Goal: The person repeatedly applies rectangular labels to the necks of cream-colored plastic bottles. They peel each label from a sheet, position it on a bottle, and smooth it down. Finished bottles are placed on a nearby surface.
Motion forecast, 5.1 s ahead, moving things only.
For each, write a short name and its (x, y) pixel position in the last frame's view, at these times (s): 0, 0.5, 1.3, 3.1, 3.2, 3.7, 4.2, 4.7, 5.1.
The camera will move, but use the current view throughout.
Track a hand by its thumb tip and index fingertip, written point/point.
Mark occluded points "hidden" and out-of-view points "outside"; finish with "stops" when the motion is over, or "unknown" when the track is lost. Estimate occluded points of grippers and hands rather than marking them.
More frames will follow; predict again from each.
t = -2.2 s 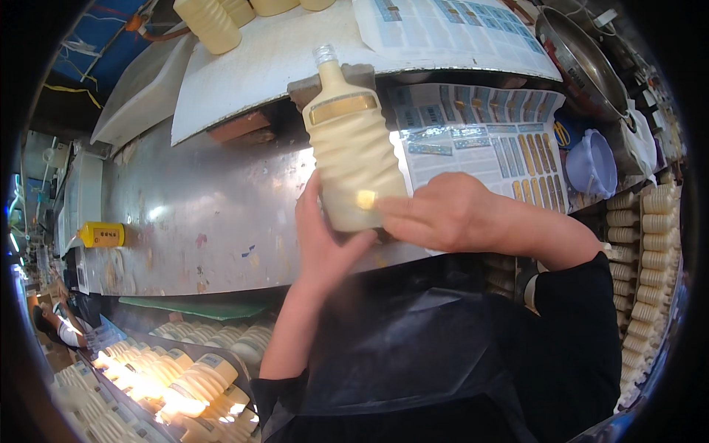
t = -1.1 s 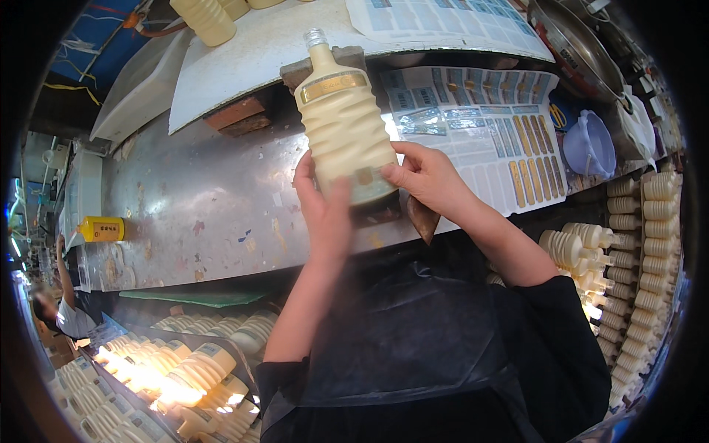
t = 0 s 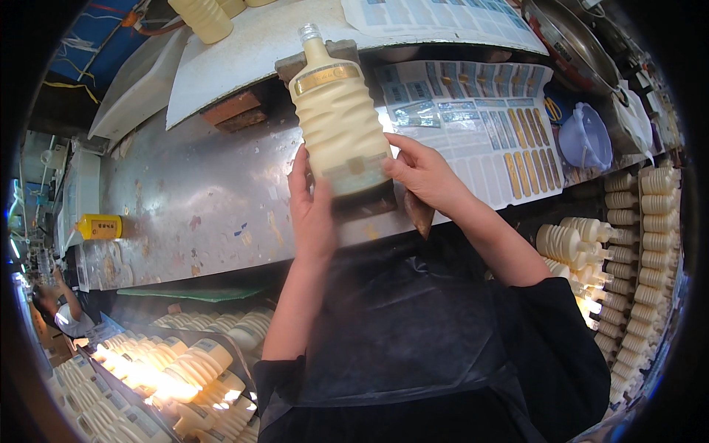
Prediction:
brown flat scraper: (418, 213) (415, 213) (347, 210) (393, 212) (393, 212) (394, 208) (405, 195) (415, 183) (403, 191)
left hand: (325, 175)/(303, 146) (331, 176)/(303, 147) (305, 171)/(306, 147) (357, 180)/(300, 145) (358, 178)/(300, 145) (362, 175)/(300, 145) (333, 169)/(301, 141) (298, 171)/(295, 149) (322, 176)/(299, 150)
right hand: (380, 162)/(377, 140) (377, 164)/(377, 140) (378, 204)/(370, 191) (380, 165)/(379, 141) (379, 167)/(379, 142) (376, 166)/(377, 145) (391, 140)/(383, 147) (416, 226)/(414, 217) (416, 204)/(403, 177)

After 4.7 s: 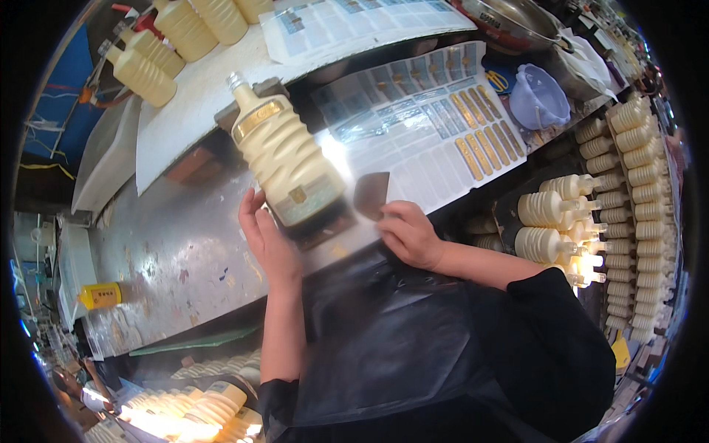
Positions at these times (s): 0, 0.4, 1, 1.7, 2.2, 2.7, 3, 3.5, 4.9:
pale blue label with gold crest: (305, 194) (299, 196) (306, 196) (322, 183) (325, 182) (316, 192) (311, 198) (309, 196) (304, 199)
brown flat scraper: (371, 194) (361, 204) (351, 194) hidden hidden (318, 202) (362, 195) (357, 194) (356, 222)
left hand: (258, 210)/(253, 190) (280, 210)/(255, 190) (293, 207)/(261, 188) (315, 209)/(269, 189) (310, 209)/(271, 190) (295, 204)/(263, 193) (276, 208)/(262, 192) (278, 210)/(264, 192) (316, 196)/(255, 182)
right hand: (383, 233)/(378, 226) (377, 212)/(358, 190) (358, 185)/(353, 162) (330, 229)/(315, 215) (313, 246)/(293, 239) (326, 197)/(326, 174) (364, 185)/(366, 168) (362, 181)/(361, 168) (326, 179)/(325, 172)

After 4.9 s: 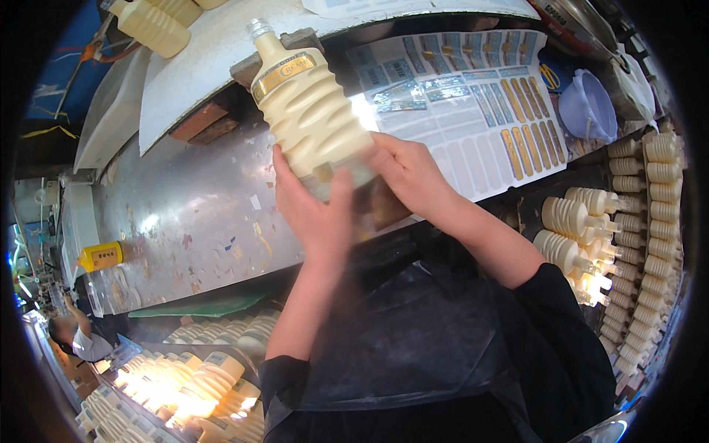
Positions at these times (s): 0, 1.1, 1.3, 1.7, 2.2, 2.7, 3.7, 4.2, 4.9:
brown flat scraper: (387, 206) (396, 207) (392, 208) (396, 206) (386, 214) (395, 206) (382, 220) (387, 207) (405, 218)
left hand: (345, 172)/(274, 147) (274, 196)/(279, 156) (287, 181)/(281, 154) (310, 182)/(290, 155) (302, 169)/(285, 148) (286, 184)/(278, 156) (340, 189)/(278, 159) (302, 178)/(288, 149) (341, 165)/(341, 156)
right hand: (360, 155)/(357, 143) (358, 158)/(357, 145) (358, 161)/(361, 142) (360, 161)/(358, 143) (349, 175)/(364, 149) (380, 154)/(375, 145) (373, 172)/(368, 154) (370, 159)/(368, 149) (372, 161)/(373, 150)

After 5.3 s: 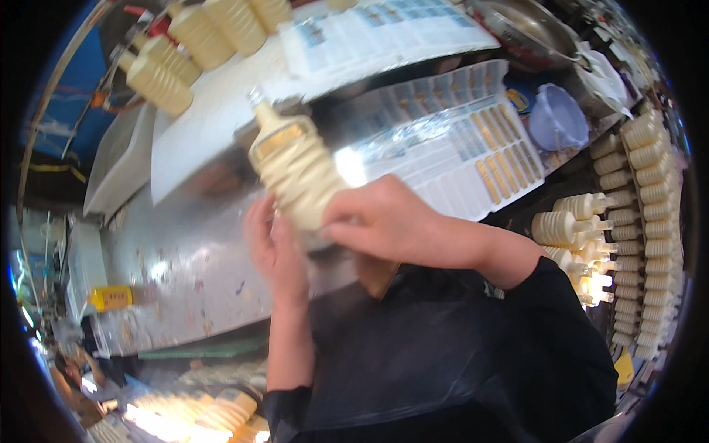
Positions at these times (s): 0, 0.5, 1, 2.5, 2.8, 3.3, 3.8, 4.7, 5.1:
cream ribbed bottle with gold label: (297, 174) (302, 186) (303, 188) (303, 178) stops
pale blue label with gold crest: (315, 236) (517, 16) hidden (327, 217) stops
brown flat scraper: (376, 275) hidden hidden (388, 247) (392, 246) (394, 246) (392, 246) (397, 242) (392, 246)
left hand: (280, 220)/(274, 195) (327, 242)/(272, 215) (324, 243)/(272, 218) (300, 231)/(283, 216) (302, 230)/(284, 216) (304, 232)/(285, 215) (300, 232)/(285, 215) (294, 235)/(285, 214) (307, 233)/(290, 214)
right hand: (334, 223)/(334, 217) (515, 3)/(520, 10) unknown

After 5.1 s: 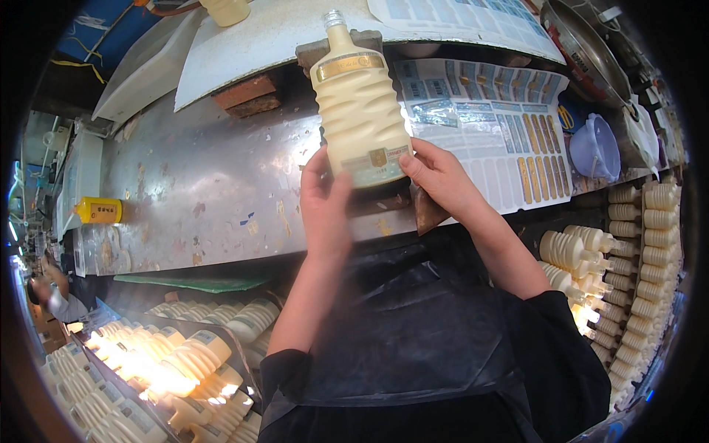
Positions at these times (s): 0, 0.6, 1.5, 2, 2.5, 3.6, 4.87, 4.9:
pale blue label with gold crest: (376, 159) (372, 161) (354, 165) (368, 163) (379, 159) (369, 162) stops
brown flat scraper: (429, 210) (425, 213) (429, 220) (436, 209) (432, 208) (425, 212) (386, 142) (388, 141)
left hand: (348, 171)/(331, 147) (345, 171)/(328, 147) (353, 182)/(317, 150) (363, 193)/(309, 150) (361, 171)/(328, 149) (348, 172)/(322, 147) (350, 170)/(315, 144) (349, 170)/(315, 144)
right hand: (399, 157)/(389, 144) (396, 159)/(388, 148) (411, 167)/(390, 141) (412, 149)/(392, 136) (394, 162)/(396, 137) (397, 157)/(393, 136) (391, 160)/(382, 141) (392, 160)/(382, 140)

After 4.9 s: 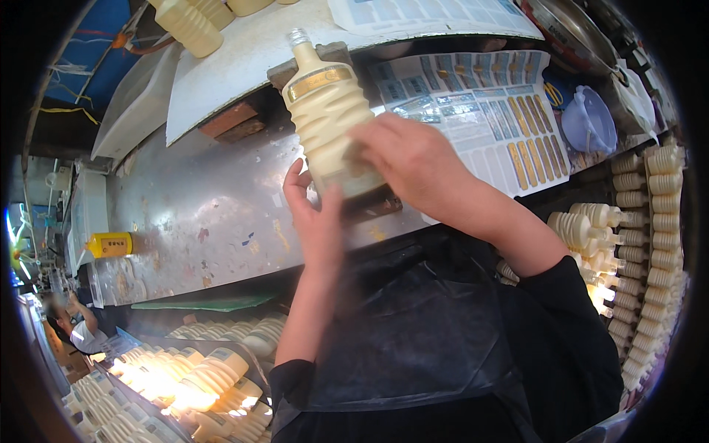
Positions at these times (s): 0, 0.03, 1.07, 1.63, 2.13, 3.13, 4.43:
pale blue label with gold crest: (353, 171) (352, 170) (354, 170) (353, 169) (370, 166) (367, 166) (351, 185)
brown flat scraper: (360, 153) (362, 152) (393, 177) (349, 202) (331, 205) (408, 170) (398, 187)
left hand: (334, 182)/(300, 161) (334, 183)/(299, 161) (333, 173)/(307, 158) (314, 177)/(315, 157) (297, 186)/(320, 158) (336, 168)/(311, 155) (312, 182)/(303, 157)
right hand: (369, 169)/(355, 152) (369, 170)/(355, 152) (396, 161)/(396, 144) (376, 209)/(363, 198) (356, 227)/(341, 214) (410, 158)/(418, 143) (396, 182)/(393, 158)

